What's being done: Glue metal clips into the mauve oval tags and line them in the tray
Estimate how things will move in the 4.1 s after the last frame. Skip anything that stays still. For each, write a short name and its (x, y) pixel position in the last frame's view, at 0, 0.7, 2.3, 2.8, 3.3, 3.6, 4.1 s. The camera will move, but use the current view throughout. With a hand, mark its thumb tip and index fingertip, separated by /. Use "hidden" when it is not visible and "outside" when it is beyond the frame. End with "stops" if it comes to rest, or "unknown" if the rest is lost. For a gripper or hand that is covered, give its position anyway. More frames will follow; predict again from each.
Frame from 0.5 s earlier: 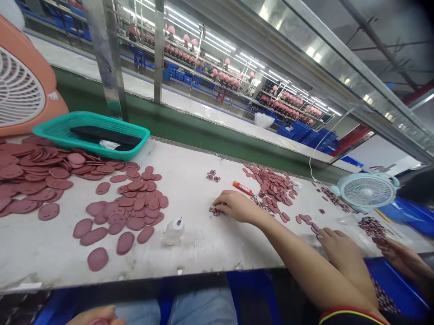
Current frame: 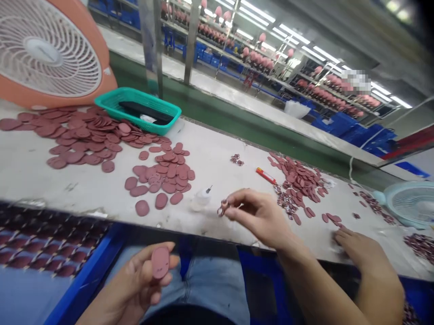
mauve oval tag: (160, 263) (167, 271) hidden (165, 284) (167, 277) (165, 275) (158, 270)
metal clip: (222, 209) (176, 264) hidden (174, 291) (173, 282) (171, 281) (166, 270)
left hand: (159, 259)/(165, 250) (164, 270)/(174, 267) unknown
right hand: (220, 209)/(220, 208) (176, 276)/(177, 268) unknown

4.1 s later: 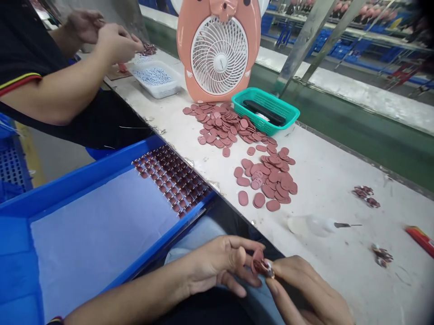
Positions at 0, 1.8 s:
right hand: (267, 273)/(262, 266) (303, 254)/(339, 246)

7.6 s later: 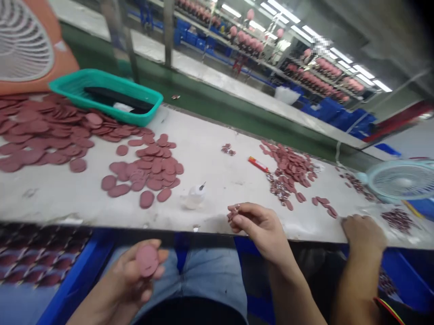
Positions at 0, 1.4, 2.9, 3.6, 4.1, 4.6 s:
mauve oval tag: (147, 260) (147, 286) (173, 270) (131, 308) (128, 309) (113, 311)
metal clip: (233, 214) (167, 276) (176, 272) (156, 290) (154, 286) (148, 283)
left hand: (148, 256)/(154, 248) (152, 275)/(167, 283) (180, 253)/(188, 252) (146, 286)/(160, 284) (137, 294)/(153, 285) (124, 282)/(155, 273)
right hand: (232, 213)/(226, 213) (169, 291)/(166, 287) (167, 294)/(167, 287) outside/(148, 285) (155, 298)/(149, 295) (149, 293)/(143, 289)

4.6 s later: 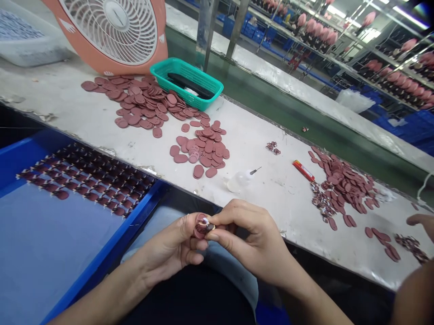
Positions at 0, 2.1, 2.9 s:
mauve oval tag: (201, 226) hidden (84, 189)
mauve oval tag: (198, 171) (198, 171) (204, 188)
clear glue bottle with needle tip: (239, 182) (239, 182) (251, 189)
right hand: (208, 232)/(205, 228) (239, 212)/(242, 205) (241, 192)/(246, 180)

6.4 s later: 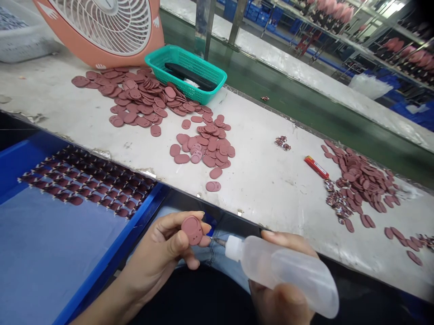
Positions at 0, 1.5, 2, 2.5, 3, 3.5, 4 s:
mauve oval tag: (192, 230) hidden hidden (202, 217) (190, 244) (194, 246) (195, 241)
metal clip: hidden (308, 98) (313, 100) (293, 166) (207, 249) (202, 257) (201, 250)
clear glue bottle with needle tip: (281, 269) (260, 168) stops
right hand: (284, 291)/(268, 238) (299, 118)/(297, 115) (305, 101)/(305, 101) (279, 176)/(276, 169) (208, 253)/(211, 243) (208, 257)/(209, 253) (208, 250)/(207, 252)

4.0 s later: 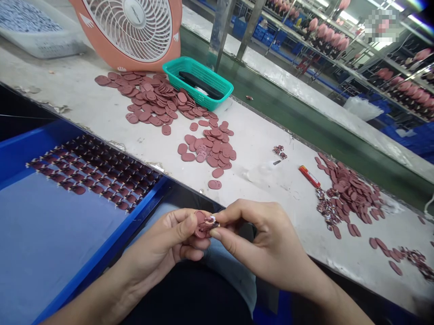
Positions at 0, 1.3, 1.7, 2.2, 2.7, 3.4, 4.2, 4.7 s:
mauve oval tag: (201, 224) (196, 235) (198, 225) (200, 225) (197, 222) (202, 194) (103, 190) (81, 198)
metal clip: (211, 222) (198, 245) (204, 227) (204, 227) (201, 226) (201, 199) (88, 191) hidden
left hand: (207, 217)/(210, 224) (199, 247)/(205, 229) (202, 221)/(208, 225) (205, 226)/(206, 230) (204, 223)/(204, 223) (191, 203)/(191, 201) (100, 191)/(99, 194) (82, 199)/(75, 198)
right hand: (213, 231)/(212, 231) (212, 249)/(209, 256) (205, 251)/(207, 220) (208, 235)/(203, 231) (206, 232)/(200, 231) (211, 206)/(207, 200) (190, 221)/(183, 223) (207, 211)/(202, 213)

